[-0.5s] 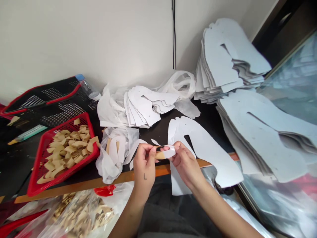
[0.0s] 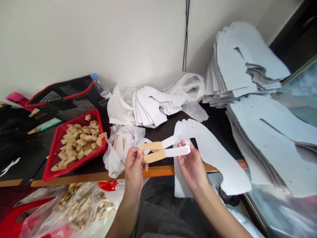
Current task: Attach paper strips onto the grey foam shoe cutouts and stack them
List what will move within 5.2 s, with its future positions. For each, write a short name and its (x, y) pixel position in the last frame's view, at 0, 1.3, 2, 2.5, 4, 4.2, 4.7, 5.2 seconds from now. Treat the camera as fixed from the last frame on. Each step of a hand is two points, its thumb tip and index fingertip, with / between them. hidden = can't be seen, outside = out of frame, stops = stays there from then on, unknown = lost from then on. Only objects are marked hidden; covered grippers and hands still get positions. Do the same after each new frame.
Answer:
grey foam shoe cutout: (201, 139) (201, 139) (204, 137) (194, 133) stops
white U-shaped paper strip: (173, 147) (190, 151) (228, 146) (209, 149) (196, 143) stops
left hand: (144, 148)/(141, 154) (159, 161)/(152, 155) (193, 148)/(205, 157) (201, 142)/(200, 143) (188, 136)/(189, 137) stops
right hand: (188, 143)/(187, 144) (204, 148)/(204, 155) (196, 163)/(196, 147) (220, 155)/(216, 143) (199, 135)/(202, 138) (199, 135)/(202, 139) stops

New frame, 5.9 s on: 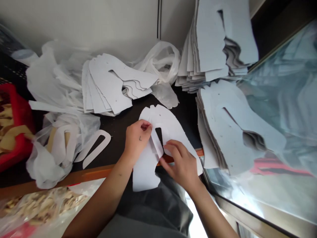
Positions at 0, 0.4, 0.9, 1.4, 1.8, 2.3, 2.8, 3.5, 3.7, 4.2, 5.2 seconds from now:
grey foam shoe cutout: (166, 131) (167, 131) (166, 134) (165, 134) (166, 134) (165, 135) (165, 136) (164, 136) (160, 137) (156, 139) (157, 138)
white U-shaped paper strip: (158, 139) (158, 137) (159, 139) (161, 138) (161, 138) (161, 138) (161, 138) (160, 140) (159, 153) (155, 147) (154, 146)
left hand: (151, 126)/(152, 127) (151, 132)/(152, 129) (150, 155)/(157, 133) (152, 170)/(157, 142) (152, 169)/(157, 142) (151, 168)/(159, 145) (151, 168)/(163, 151) (150, 171)/(156, 148) (156, 151)/(164, 147) (161, 140)/(160, 142) (144, 151)/(153, 136)
right hand: (162, 156)/(164, 148) (168, 154)/(164, 153) (168, 156)/(163, 156) (167, 157)/(163, 158) (166, 159)/(164, 157) (166, 158)/(163, 157) (179, 158)/(173, 154) (181, 157)/(174, 149) (180, 154)/(173, 143) (176, 148)/(170, 138) (163, 144)/(170, 152)

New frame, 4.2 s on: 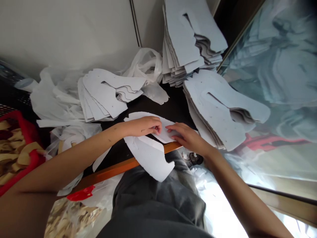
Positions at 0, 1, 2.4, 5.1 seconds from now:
grey foam shoe cutout: (155, 132) (154, 131) (155, 133) (185, 17)
left hand: (158, 132)/(158, 134) (145, 145)/(151, 130) (150, 149)/(161, 136) unknown
right hand: (173, 136)/(166, 129) (162, 136)/(169, 142) (166, 137)/(173, 143) (181, 34)/(180, 28)

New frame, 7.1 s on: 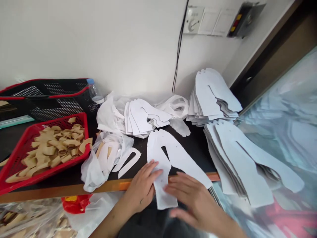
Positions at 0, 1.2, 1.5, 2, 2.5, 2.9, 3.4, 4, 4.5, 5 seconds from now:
grey foam shoe cutout: (170, 151) (173, 150) (177, 149) stops
white U-shaped paper strip: hidden (125, 146) (164, 149) (151, 160) (156, 154) (158, 159) (162, 158) (156, 164) (164, 165) (162, 174)
tan backing paper: hidden (125, 146) (164, 149) (151, 160) (156, 153) (158, 158) (161, 152) (156, 154) (169, 159) hidden
left hand: (150, 182)/(161, 169) (110, 162)/(111, 158) (157, 173)/(157, 173) (157, 171)/(157, 173) (155, 166)/(157, 171) (154, 172)/(155, 176) (158, 175)/(159, 179) (156, 177)/(157, 181) (155, 172)/(162, 168) (170, 167)/(171, 166)
right hand: (172, 206)/(165, 184) (178, 176)/(172, 173) (160, 161)/(164, 174) (163, 165)/(163, 165) (161, 171)/(156, 169) (181, 154)/(179, 156) (167, 160)/(166, 163) (181, 156)/(181, 156) (175, 162)/(172, 166) (171, 170)/(173, 170)

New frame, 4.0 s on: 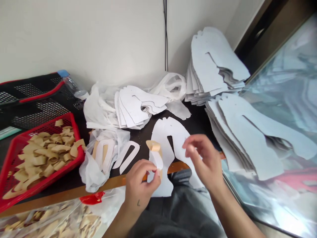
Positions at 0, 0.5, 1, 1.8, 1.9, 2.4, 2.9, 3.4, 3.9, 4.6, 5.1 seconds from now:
white U-shaped paper strip: (156, 156) (163, 157) (163, 166) (165, 161) (166, 161) (163, 156) (163, 152) (169, 146) (163, 155) (166, 153) (158, 156)
tan backing paper: (154, 145) (169, 149) hidden hidden hidden (156, 143) (148, 148) (151, 143) (154, 138) hidden hidden
left hand: (156, 170)/(158, 174) (151, 170)/(161, 162) (170, 158)/(171, 156) (161, 147)/(167, 144) (164, 151)/(167, 147) (153, 142)/(153, 141) (162, 149)/(152, 149) (145, 137)/(139, 132) (151, 134)/(160, 133) (157, 136)/(157, 143) (156, 138)/(155, 143)
right hand: (182, 144)/(182, 144) (175, 151)/(173, 156) (172, 161)/(174, 160) (176, 151)/(180, 156) (177, 150)/(182, 155) (178, 145)/(180, 137) (159, 157)/(157, 143) (174, 127)/(178, 131) (167, 139)/(170, 141) (163, 136)/(166, 130) (157, 143)/(160, 142)

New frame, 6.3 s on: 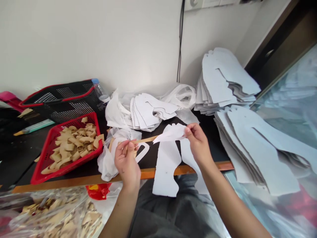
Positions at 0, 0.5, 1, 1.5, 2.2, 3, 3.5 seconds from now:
white U-shaped paper strip: (170, 135) (172, 145) (177, 152) (183, 159) (186, 159) (180, 163) (179, 163)
left hand: (132, 142)/(128, 142) (72, 139)/(72, 138) (85, 142)/(68, 128) (72, 123)/(70, 121) (62, 137)/(56, 135) (57, 124)/(60, 128) (59, 123)/(58, 121)
right hand: (184, 128)/(186, 132) (183, 129)/(186, 134) (179, 137)/(184, 141) (184, 142)/(189, 146) (185, 142)/(190, 147) (180, 145)/(185, 150) (180, 148)/(184, 150)

